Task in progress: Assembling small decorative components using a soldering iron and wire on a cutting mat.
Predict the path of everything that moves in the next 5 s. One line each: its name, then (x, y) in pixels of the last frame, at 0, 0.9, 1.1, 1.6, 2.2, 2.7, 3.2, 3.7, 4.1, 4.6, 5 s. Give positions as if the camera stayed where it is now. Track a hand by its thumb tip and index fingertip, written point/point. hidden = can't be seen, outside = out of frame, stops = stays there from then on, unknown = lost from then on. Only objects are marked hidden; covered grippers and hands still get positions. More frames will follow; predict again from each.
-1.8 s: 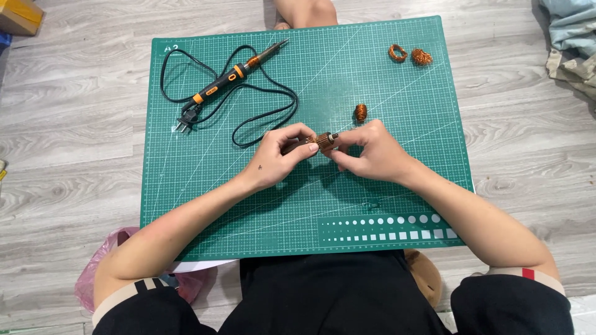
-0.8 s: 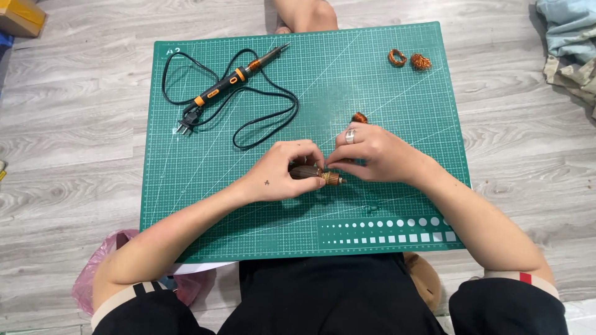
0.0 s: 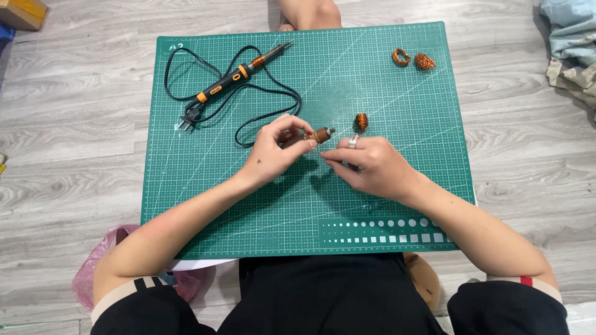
small motor armature with copper commutator: (306, 140) (311, 149) (310, 142) (311, 159) (317, 171) (320, 165) (311, 140) (312, 162) (318, 162) (309, 149) (314, 157)
left hand: (312, 141)/(313, 134) (317, 151)/(317, 143) (313, 145)/(315, 136) (319, 163)/(314, 151) (321, 178)/(320, 165) (323, 170)/(323, 159) (316, 145)/(309, 134) (323, 166)/(321, 156) (324, 169)/(322, 157) (319, 154)/(313, 142) (320, 165)/(319, 153)
right hand: (330, 158)/(326, 160) (332, 160)/(332, 163) (333, 158)/(331, 162) (337, 162)/(337, 166) (338, 161)/(337, 163) (340, 156)/(338, 161) (338, 157)/(332, 162) (336, 163)/(336, 167) (339, 159)/(333, 161) (330, 161)/(330, 166) (337, 156)/(336, 162)

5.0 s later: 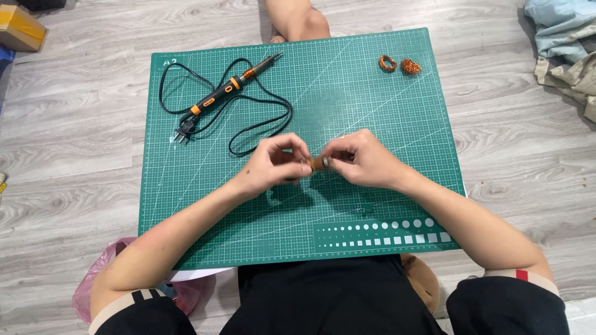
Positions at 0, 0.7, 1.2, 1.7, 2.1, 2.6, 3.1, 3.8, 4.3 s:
small motor armature with copper commutator: (304, 163) (308, 165) (302, 156) (309, 180) (302, 147) (306, 175) (308, 155) (312, 162) (304, 148)
left hand: (310, 170)/(308, 158) (311, 173)/(310, 161) (309, 164)/(302, 150) (315, 189)/(313, 175) (306, 148)/(300, 140) (315, 185)/(313, 172) (312, 151)/(311, 147) (324, 169)/(327, 152) (315, 151)/(314, 138)
right hand: (326, 161)/(325, 166) (327, 172)/(327, 179) (325, 168)/(325, 173) (329, 164)/(329, 167) (323, 162)/(320, 164) (324, 162)/(325, 165) (334, 162)/(332, 167) (325, 158)/(331, 160) (332, 160)/(327, 169)

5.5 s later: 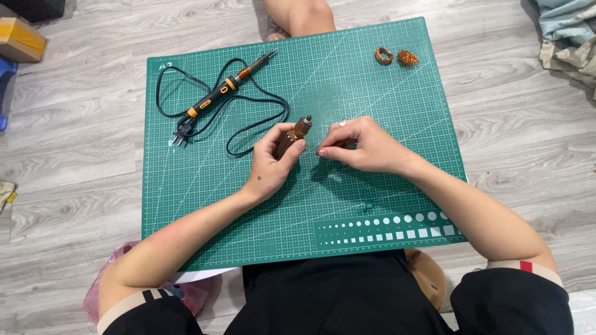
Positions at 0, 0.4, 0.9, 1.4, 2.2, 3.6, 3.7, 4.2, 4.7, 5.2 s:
small motor armature with copper commutator: (293, 137) (286, 135) (275, 129) (275, 131) (253, 119) (288, 145) (290, 147) (306, 160) (301, 148) (313, 164)
copper wire coil: (343, 144) (330, 148) (337, 136) (339, 131) (355, 122) (357, 113) (357, 113) (353, 106) (347, 123) hidden
left hand: (303, 140)/(305, 127) (297, 136)/(299, 132) (283, 129)/(288, 128) (283, 130)/(287, 129) (258, 119)/(264, 120) (302, 148)/(302, 144) (303, 150)/(305, 144) (307, 168)/(315, 137) (304, 155)/(307, 136) (315, 173)/(316, 150)
right hand: (322, 151)/(319, 154) (324, 157)/(315, 149) (337, 147)/(318, 127) (335, 139)/(331, 125) (358, 129)/(358, 118) (316, 147)/(310, 149) (321, 142)/(312, 146) (322, 129)/(325, 130) (322, 147)/(327, 151) (323, 145)/(327, 145)

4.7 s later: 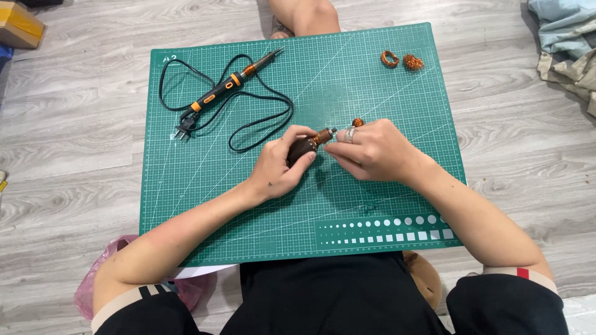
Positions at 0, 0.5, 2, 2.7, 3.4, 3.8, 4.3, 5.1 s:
small motor armature with copper commutator: (308, 146) (320, 163) (312, 154) (326, 177) (307, 145) (323, 166) (306, 141) (323, 172)
left hand: (311, 154)/(315, 135) (321, 172)/(324, 149) (318, 163)/(319, 144) (324, 182)/(329, 170) (312, 152)/(311, 134) (321, 173)/(327, 161) (310, 149)/(312, 129) (321, 178)/(329, 165)
right hand: (331, 146)/(335, 150) (331, 145)/(336, 145) (327, 149)/(330, 152) (331, 145)/(336, 146) (338, 147)/(341, 150) (337, 141)/(337, 144) (332, 145)/(320, 145) (333, 144)/(331, 146)

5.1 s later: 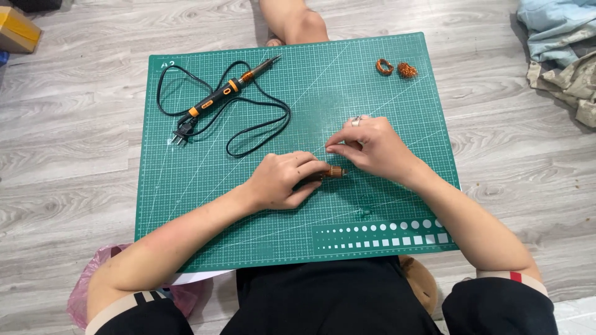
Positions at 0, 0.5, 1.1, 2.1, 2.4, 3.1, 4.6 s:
small motor armature with copper commutator: (320, 173) (309, 150) (321, 171) (314, 162) (310, 148) (321, 165) (314, 157)
left hand: (319, 179)/(326, 167) (311, 159)/(317, 139) (318, 177)/(326, 164) (317, 166)/(324, 150) (311, 156)/(319, 136) (319, 171)/(326, 159) (315, 163)/(320, 147)

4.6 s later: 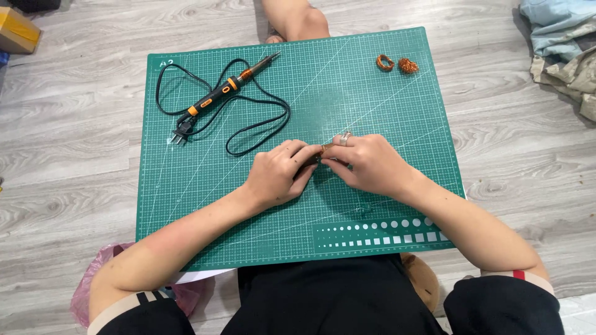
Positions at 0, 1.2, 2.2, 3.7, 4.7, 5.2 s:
small motor armature with copper commutator: (313, 158) (321, 176) (308, 146) (311, 154) (316, 163) (309, 150)
left hand: (314, 165)/(319, 148) (318, 183)/(327, 174) (310, 156)/(314, 136) (312, 161)/(319, 144) (318, 170)/(324, 154) (311, 159)/(313, 139)

